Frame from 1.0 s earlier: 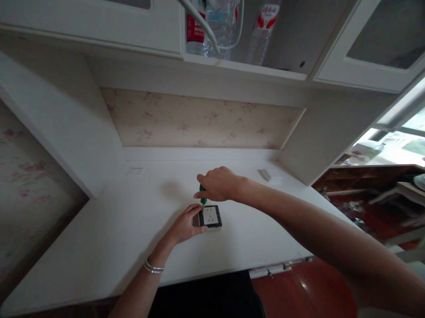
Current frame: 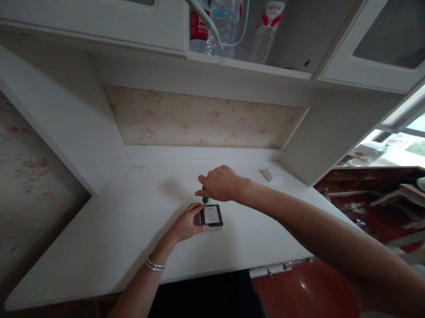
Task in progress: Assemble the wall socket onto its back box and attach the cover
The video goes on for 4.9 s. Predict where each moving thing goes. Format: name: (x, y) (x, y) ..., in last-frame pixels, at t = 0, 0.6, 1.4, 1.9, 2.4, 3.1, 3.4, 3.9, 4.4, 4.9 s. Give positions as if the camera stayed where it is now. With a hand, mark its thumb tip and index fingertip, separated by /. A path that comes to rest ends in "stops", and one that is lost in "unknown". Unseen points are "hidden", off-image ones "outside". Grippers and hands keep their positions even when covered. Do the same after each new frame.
green-handled screwdriver: (205, 196) (206, 193) (228, 194) (228, 194) (227, 193) (221, 196) (220, 194) stops
right hand: (197, 193)/(204, 183) (203, 200)/(206, 186) (228, 192)/(232, 188) (228, 195)/(231, 190) (227, 193)/(231, 189) (220, 198)/(219, 189) (217, 195)/(217, 185) (220, 197)/(217, 185) (220, 196)/(215, 185) (219, 194)/(219, 183)

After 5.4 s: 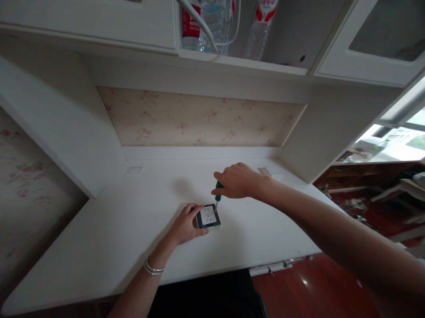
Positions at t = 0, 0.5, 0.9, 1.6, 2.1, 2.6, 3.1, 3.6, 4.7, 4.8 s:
right hand: (215, 193)/(218, 181) (217, 195)/(218, 184) (213, 195)/(216, 183) (217, 196)/(217, 183) (216, 195)/(217, 185) (212, 194)/(215, 181) (214, 191)/(217, 182) (213, 197)/(210, 186) (213, 194)/(212, 184) (213, 195)/(208, 185)

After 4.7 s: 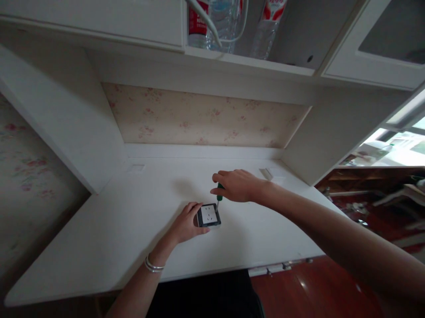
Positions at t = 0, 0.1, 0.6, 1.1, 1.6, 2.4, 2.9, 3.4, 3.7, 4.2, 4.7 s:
right hand: (215, 194)/(215, 184) (215, 195)/(211, 184) (214, 191)/(215, 182) (215, 191)/(219, 182) (219, 193)/(221, 184) (221, 192)/(226, 184) (220, 190)/(228, 184) (221, 196)/(224, 186) (218, 195)/(226, 184) (220, 194)/(225, 185) (220, 196)/(223, 185)

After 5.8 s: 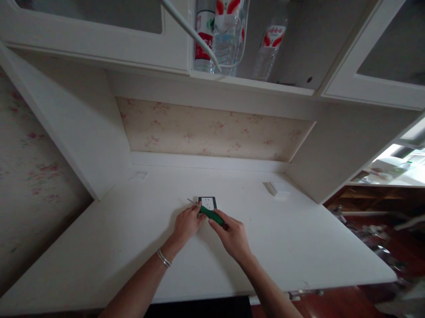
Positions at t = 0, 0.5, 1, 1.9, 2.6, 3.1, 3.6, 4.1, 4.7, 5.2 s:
green-handled screwdriver: (209, 214) (193, 224) (195, 214) (196, 230) stops
white square socket cover frame: (141, 176) (141, 176) (141, 175) (177, 198) (209, 202) (208, 202) (211, 212) (212, 208) (208, 204) (207, 203)
left hand: (203, 216)/(203, 204) (158, 195)/(159, 195) (139, 182)/(138, 177) (174, 208)/(176, 205) (204, 213)/(202, 201) (198, 208)/(196, 201) (197, 207)/(196, 202) (201, 211)/(199, 203) (202, 211)/(199, 202) (197, 208)/(196, 202)
right hand: (213, 222)/(213, 213) (192, 245)/(187, 236) (190, 239)/(190, 227) (205, 227)/(203, 221) (216, 212)/(216, 202) (215, 215)/(213, 210) (217, 215)/(218, 207) (222, 213)/(223, 204) (220, 213)/(223, 202) (212, 218)/(216, 205)

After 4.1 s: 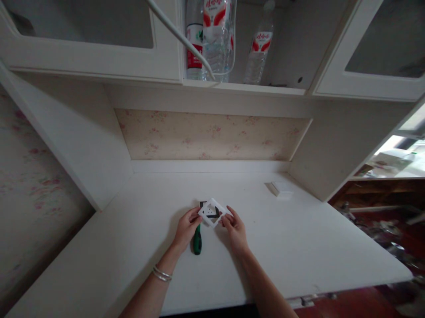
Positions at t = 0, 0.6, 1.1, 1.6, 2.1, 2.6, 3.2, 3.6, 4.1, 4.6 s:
left hand: (203, 216)/(201, 208) (203, 216)/(201, 207) (199, 213)/(198, 207) (199, 212)/(199, 207) (199, 206)/(199, 203) (208, 218)/(202, 202) stops
right hand: (224, 217)/(225, 208) (222, 217)/(225, 205) (215, 223)/(218, 210) (219, 219)/(220, 210) stops

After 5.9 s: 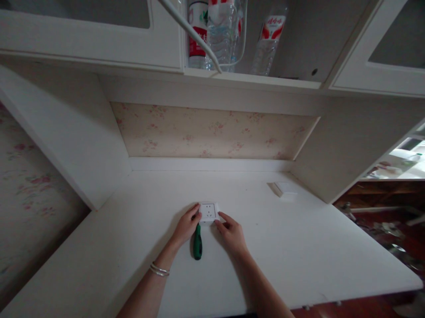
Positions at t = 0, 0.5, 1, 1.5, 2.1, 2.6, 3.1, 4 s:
left hand: (201, 214)/(201, 204) (203, 217)/(204, 207) (201, 211)/(201, 204) (201, 204)/(203, 205) (202, 204)/(203, 205) (201, 204)/(203, 205) (205, 213)/(204, 205) (208, 232)/(208, 206)
right hand: (217, 220)/(218, 213) (222, 217)/(221, 213) stops

